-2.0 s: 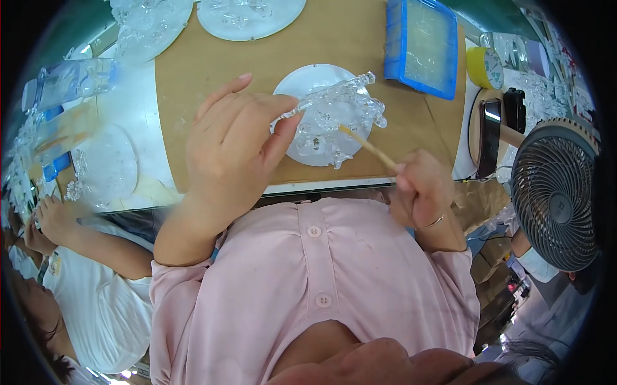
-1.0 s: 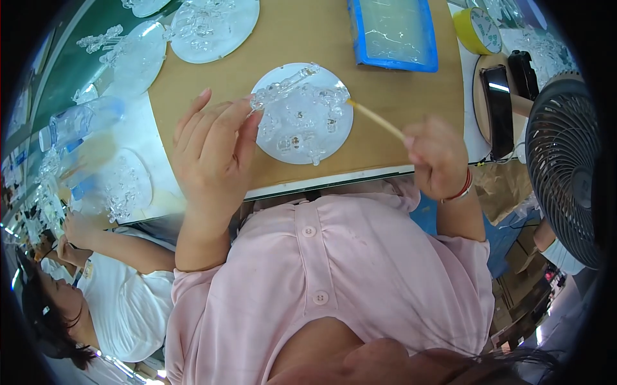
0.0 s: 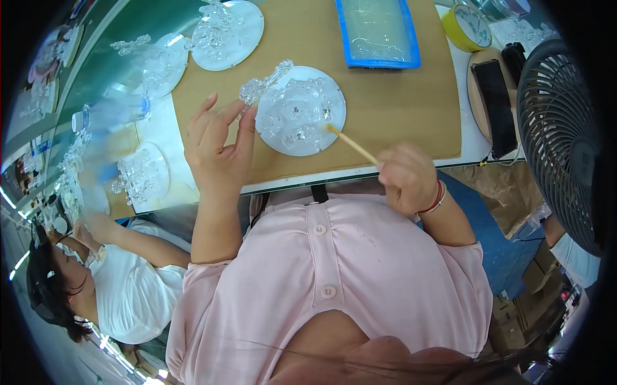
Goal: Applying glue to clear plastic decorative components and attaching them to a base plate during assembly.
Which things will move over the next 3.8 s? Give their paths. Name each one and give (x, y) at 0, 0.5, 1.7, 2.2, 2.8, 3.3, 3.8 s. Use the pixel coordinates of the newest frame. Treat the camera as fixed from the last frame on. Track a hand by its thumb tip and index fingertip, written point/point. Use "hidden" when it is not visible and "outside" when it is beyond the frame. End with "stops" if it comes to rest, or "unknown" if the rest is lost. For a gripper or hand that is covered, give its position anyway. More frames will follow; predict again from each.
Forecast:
wooden glue brush: (359, 148) (417, 108) (407, 119) (379, 113) (367, 131) (380, 125) (383, 118)
clear plastic ornament on round white base: hidden outside hidden (107, 97) (190, 128) stops
left hand: (250, 108)/(244, 105) (251, 107)/(237, 97) outside (73, 156)/(51, 147) (184, 143)/(166, 134) (248, 136)/(260, 118) (286, 159)/(285, 139)
right hand: (383, 176)/(379, 176) (449, 150)/(453, 135) (449, 136)/(446, 122) (397, 108)/(399, 104) (385, 139)/(384, 137) (406, 137)/(405, 133) (408, 131)/(409, 129)

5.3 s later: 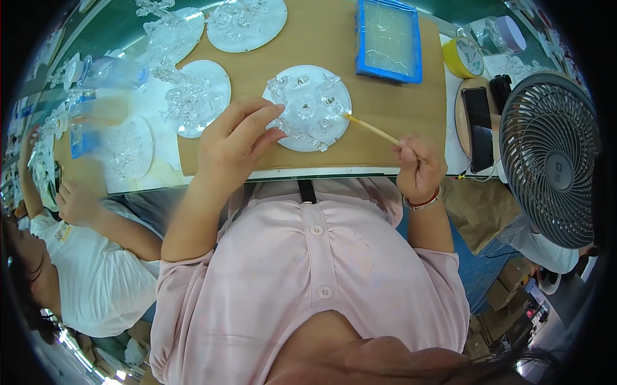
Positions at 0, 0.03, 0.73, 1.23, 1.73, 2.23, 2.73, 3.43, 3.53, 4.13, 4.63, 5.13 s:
wooden glue brush: (378, 133) (377, 137) (359, 155) (385, 161) (424, 75) (391, 131) (385, 131) (392, 125) (385, 149) (392, 117) (385, 154) (358, 178)
clear plastic ornament on round white base: (308, 108) (307, 108) (312, 113) (314, 113) (312, 100) (313, 109) (317, 111) (325, 114) (326, 112) (334, 118) (331, 120) (339, 129)
left hand: (281, 131)/(279, 109) (281, 132)/(279, 110) (307, 147)/(303, 133) (291, 147)/(292, 106) (305, 139)/(294, 107) (303, 142)/(304, 131) (299, 141)/(301, 130) (309, 145)/(311, 135) (309, 143)/(311, 134) (318, 146)/(321, 139) (331, 151)/(331, 144) (329, 99)/(365, 85)
right hand: (401, 151)/(403, 148) (400, 154)/(402, 152) (375, 170)/(378, 165) (419, 176)/(418, 168) (453, 79)/(454, 77) (411, 132)/(411, 128) (404, 124)/(404, 121) (409, 131)/(408, 130) (402, 150)/(402, 150) (405, 130)/(408, 126) (402, 170)/(404, 168) (376, 191)/(378, 189)

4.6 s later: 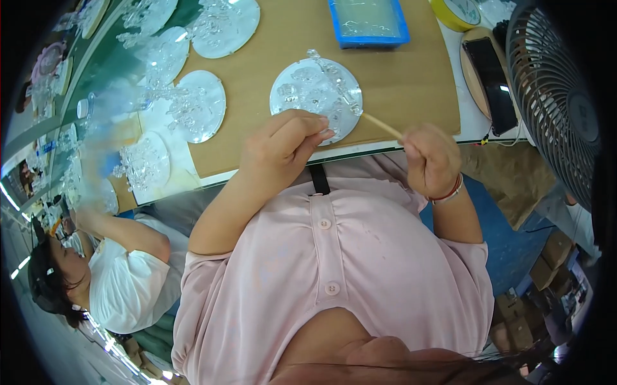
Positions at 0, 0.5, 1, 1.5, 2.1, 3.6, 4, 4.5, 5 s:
wooden glue brush: (384, 126) (358, 155) (429, 96) (429, 98) (429, 95) (405, 29) (408, 29) (423, 23) (364, 134)
clear plastic ornament on round white base: (316, 100) (318, 107) (297, 94) outside outside stops
clear plastic ornament on round white base: (225, 24) (225, 24) (225, 24) (225, 24) (225, 24) (277, 92) (293, 106) (297, 95) (298, 94)
clear plastic ornament on round white base: (154, 13) (154, 13) (154, 13) (154, 13) outside outside stops
left hand: (326, 132)/(322, 124) (302, 80)/(330, 56) (284, 76)/(289, 71) outside outside (218, 68)/(238, 32) (257, 95)/(245, 76) (265, 85)/(253, 68) (255, 94)/(248, 79)
right hand: (406, 141)/(407, 138) (380, 168)/(381, 165) (462, 134)/(477, 125) (464, 159)/(471, 142) (468, 159)/(476, 140) (430, 22)/(431, 23) (427, 15)/(432, 17) (446, 17)/(446, 18) (390, 146)/(398, 140)

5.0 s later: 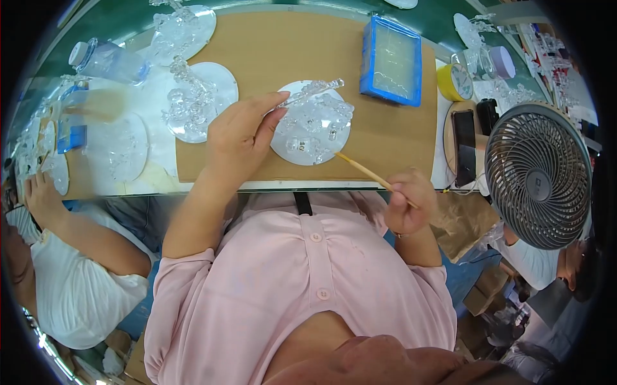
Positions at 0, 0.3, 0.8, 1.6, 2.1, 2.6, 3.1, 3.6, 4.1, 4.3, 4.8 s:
wooden glue brush: (374, 176) (347, 157) (343, 152) (337, 144) (317, 151) (312, 148) (321, 110) (346, 127) (352, 121) (359, 129) (361, 111)
left hand: (280, 112)/(283, 95) (280, 113)/(284, 97) (285, 112)/(289, 97) (283, 120)/(294, 99) (286, 116)/(295, 99) (291, 113)/(296, 98) (286, 112)/(292, 99) (283, 114)/(287, 100) (278, 113)/(283, 100) stops
right hand: (395, 190)/(400, 185) (361, 174)/(366, 170) (362, 167)/(362, 161) (369, 156)/(368, 149) (340, 173)/(329, 169) (328, 179)/(323, 172) (338, 119)/(340, 113) (364, 140)/(365, 135) (373, 131)/(370, 126) (378, 134)/(378, 129) (365, 112)/(369, 109)

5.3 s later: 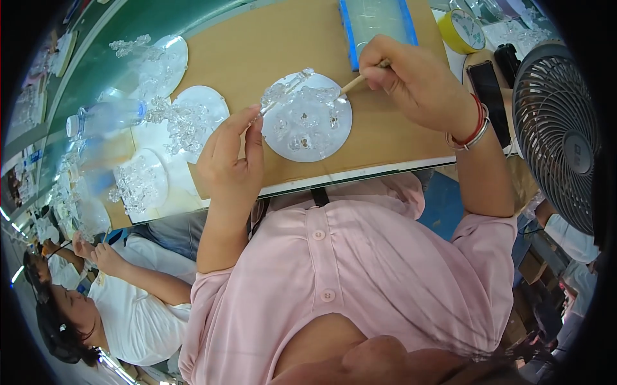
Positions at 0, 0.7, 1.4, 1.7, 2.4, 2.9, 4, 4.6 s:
wooden glue brush: (360, 79) (386, 116) (424, 59) (405, 92) (383, 92) (387, 112) (386, 120) (383, 132)
left hand: (256, 121)/(255, 110) (265, 111)/(255, 104) (253, 109)/(244, 100) (254, 109)/(242, 97) (251, 107)/(241, 98) (258, 109)/(249, 100) (285, 114)/(266, 93) (302, 152)/(283, 91)
right hand: (365, 78)/(369, 75) (403, 120)/(407, 116) (445, 61)/(443, 57) (435, 90)/(432, 84) (399, 83)/(397, 80) (407, 115)/(405, 110) (408, 121)/(407, 117) (404, 141)/(402, 141)

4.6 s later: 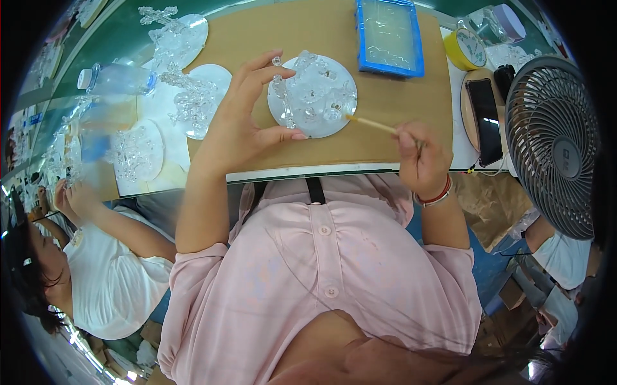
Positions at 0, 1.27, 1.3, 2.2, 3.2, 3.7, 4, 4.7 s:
wooden glue brush: (381, 126) (377, 144) (377, 148) (368, 146) (425, 66) (385, 101) (365, 76) (375, 99)
clear plastic ornament on round white base: (312, 96) (318, 99) (316, 100) (308, 112) (302, 102) (300, 95) (305, 94) (307, 94)
left hand: (302, 136)/(294, 75) (335, 139)/(290, 82) (327, 138)/(287, 80) (310, 138)/(297, 130) (297, 125)/(289, 109) (295, 117)/(291, 106) (293, 116)/(288, 105) (300, 115)/(295, 106)
right hand: (399, 137)/(398, 136) (405, 148)/(404, 143) (404, 151)/(403, 146) (389, 156)/(389, 150) (459, 67)/(456, 66) (416, 98)/(413, 95) (382, 71)/(382, 71) (392, 90)/(393, 89)

